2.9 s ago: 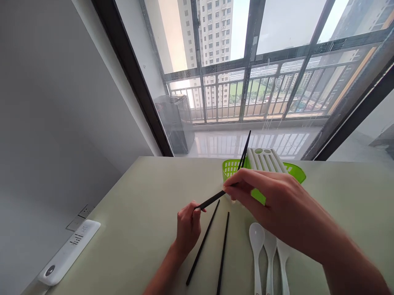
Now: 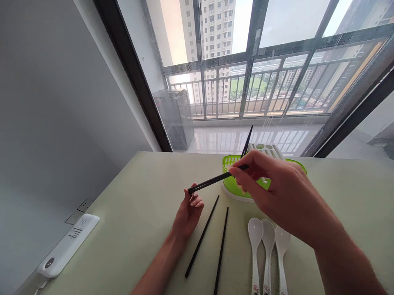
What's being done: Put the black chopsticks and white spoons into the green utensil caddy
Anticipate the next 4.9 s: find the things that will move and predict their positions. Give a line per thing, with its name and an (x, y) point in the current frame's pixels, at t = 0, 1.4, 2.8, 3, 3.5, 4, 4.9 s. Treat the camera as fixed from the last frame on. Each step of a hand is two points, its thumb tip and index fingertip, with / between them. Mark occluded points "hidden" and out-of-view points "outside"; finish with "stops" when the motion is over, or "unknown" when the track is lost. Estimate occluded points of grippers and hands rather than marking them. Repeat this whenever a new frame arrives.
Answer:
pair of black chopsticks: (218, 178) (224, 172) (275, 137) (258, 145) (261, 149) (246, 160) (234, 156)
left hand: (187, 187)/(192, 186) (193, 192)/(194, 198) (192, 188)/(196, 190) (192, 188)/(194, 193) (192, 188)/(194, 193) (192, 188)/(194, 193) (195, 191)/(193, 194)
right hand: (231, 170)/(237, 177) (239, 155)/(249, 168) (297, 126)/(304, 133) (272, 133)/(275, 138) (277, 134)/(276, 137) (251, 145)/(253, 148) (248, 145)/(250, 137)

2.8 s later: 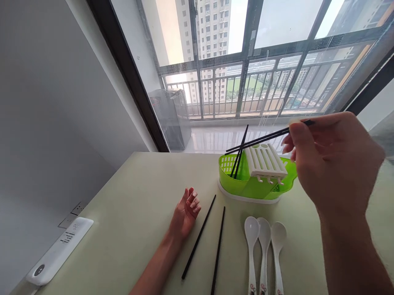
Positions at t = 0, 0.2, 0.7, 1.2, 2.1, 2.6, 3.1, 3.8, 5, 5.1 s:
pair of black chopsticks: (268, 137) (252, 146) (255, 149) (241, 160) (225, 156) stops
pair of black chopsticks: (209, 243) (209, 243) (209, 243) (209, 243) (209, 243) (209, 243) (209, 243) (204, 242) (194, 212) (194, 211)
left hand: (189, 188)/(193, 190) (189, 188)/(191, 194) (189, 188)/(191, 193) (189, 188)/(191, 194) (192, 191)/(190, 194) (191, 193)/(190, 194) (208, 199)/(206, 205) (213, 217)/(212, 212) (207, 205)/(207, 204) (206, 206)/(208, 203)
right hand: (291, 125)/(298, 133) (267, 132)/(270, 138) (272, 133)/(271, 137) (247, 145)/(249, 148) (243, 145)/(246, 136) (247, 147)/(244, 144) (240, 153)/(237, 149) (236, 159)/(231, 156) (225, 174)/(218, 172) (222, 177)/(217, 178)

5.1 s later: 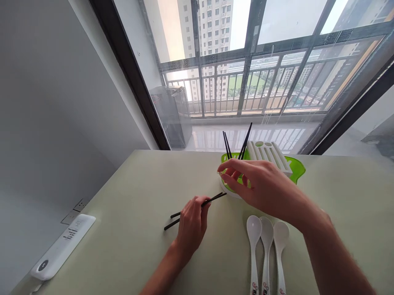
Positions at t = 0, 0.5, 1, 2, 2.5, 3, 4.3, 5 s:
pair of black chopsticks: (196, 210) (200, 215) (201, 211) (223, 210) (224, 205) (258, 158) (231, 150) (231, 150)
left hand: (207, 205)/(210, 201) (204, 219)/(208, 209) (203, 218)/(207, 208) (224, 217)/(230, 214) (226, 219)/(230, 215) (223, 214)/(222, 202) (222, 210)/(224, 209) (262, 274)/(244, 258)
right hand: (224, 176)/(219, 176) (204, 218)/(203, 216) (197, 214)/(200, 219) (221, 196)/(229, 209) (224, 185)/(230, 190) (277, 137)/(285, 147) (252, 146)/(247, 142) (245, 155)/(238, 153)

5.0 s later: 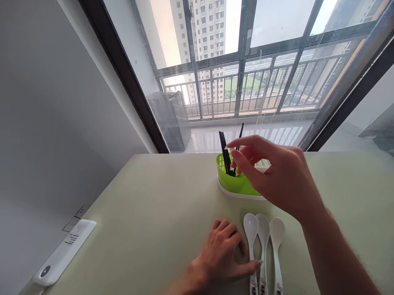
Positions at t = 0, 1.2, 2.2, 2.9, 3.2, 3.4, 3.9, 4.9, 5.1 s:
white spoon: (251, 247) (231, 217) (221, 211) (230, 167) (230, 171) (230, 174) (234, 174) stops
left hand: (261, 271)/(243, 256) (234, 226)/(233, 232) (212, 208)/(224, 213) (203, 199)/(216, 206) (203, 198)/(215, 205) (203, 198)/(214, 205) (207, 201)/(215, 206) (273, 291)/(254, 259) outside/(253, 258)
right hand: (234, 154)/(228, 152) (218, 181)/(214, 177) (217, 225)/(196, 201) (226, 173)/(217, 161) (230, 176)/(218, 168) (233, 176)/(221, 173) (229, 179)/(220, 171) (235, 163)/(227, 162) (236, 161)/(228, 162)

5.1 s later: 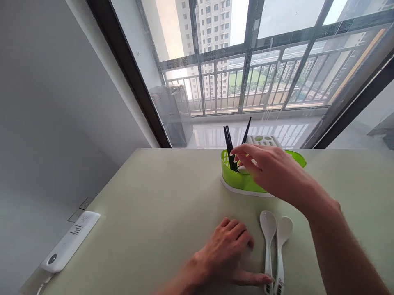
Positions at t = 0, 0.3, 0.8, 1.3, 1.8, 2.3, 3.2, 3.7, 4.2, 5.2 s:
white spoon: (242, 170) (242, 170) (242, 170) (244, 168) (245, 168) (244, 169) (229, 162) stops
white spoon: (268, 245) (269, 246) (267, 246) (267, 246) (267, 246) (267, 246) (267, 246) (251, 228) (252, 219) (232, 172)
left hand: outside/(255, 253) (275, 288)/(256, 252) (264, 259)/(253, 245) (263, 258)/(249, 243) (263, 258)/(249, 243) (263, 258)/(250, 243) (273, 276)/(251, 247) (245, 238)/(240, 233) (243, 230)/(240, 233) (219, 213)/(224, 208)
right hand: (242, 156)/(233, 157) (241, 156)/(233, 156) (240, 159)/(235, 158) (241, 168)/(234, 164) (243, 170)/(234, 165) (243, 171)/(232, 165) (241, 158)/(235, 158) (244, 154)/(239, 153) (244, 153)/(239, 154) (235, 157)/(227, 143)

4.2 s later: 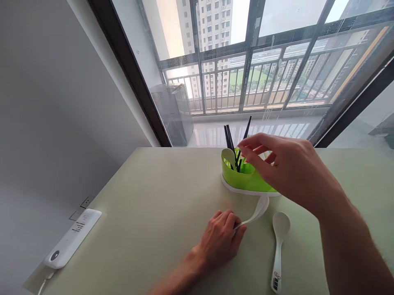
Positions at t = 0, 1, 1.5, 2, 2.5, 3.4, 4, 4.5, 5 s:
white spoon: (252, 217) (233, 170) (239, 149) (223, 163) (224, 163) (225, 163) (223, 160) (219, 157) (221, 161)
left hand: (243, 228)/(240, 230) (220, 211)/(224, 207) (230, 211)/(231, 210) (235, 215)/(235, 215) (236, 217)/(237, 215) (239, 220)/(241, 218) (240, 221)/(242, 219) stops
right hand: (245, 151)/(239, 152) (236, 155)/(228, 141) (236, 154)/(228, 138) (227, 169)/(219, 165) (243, 160)/(230, 146) (227, 159)/(226, 157) (233, 158)/(221, 148) (232, 166)/(217, 151) (226, 158)/(221, 154)

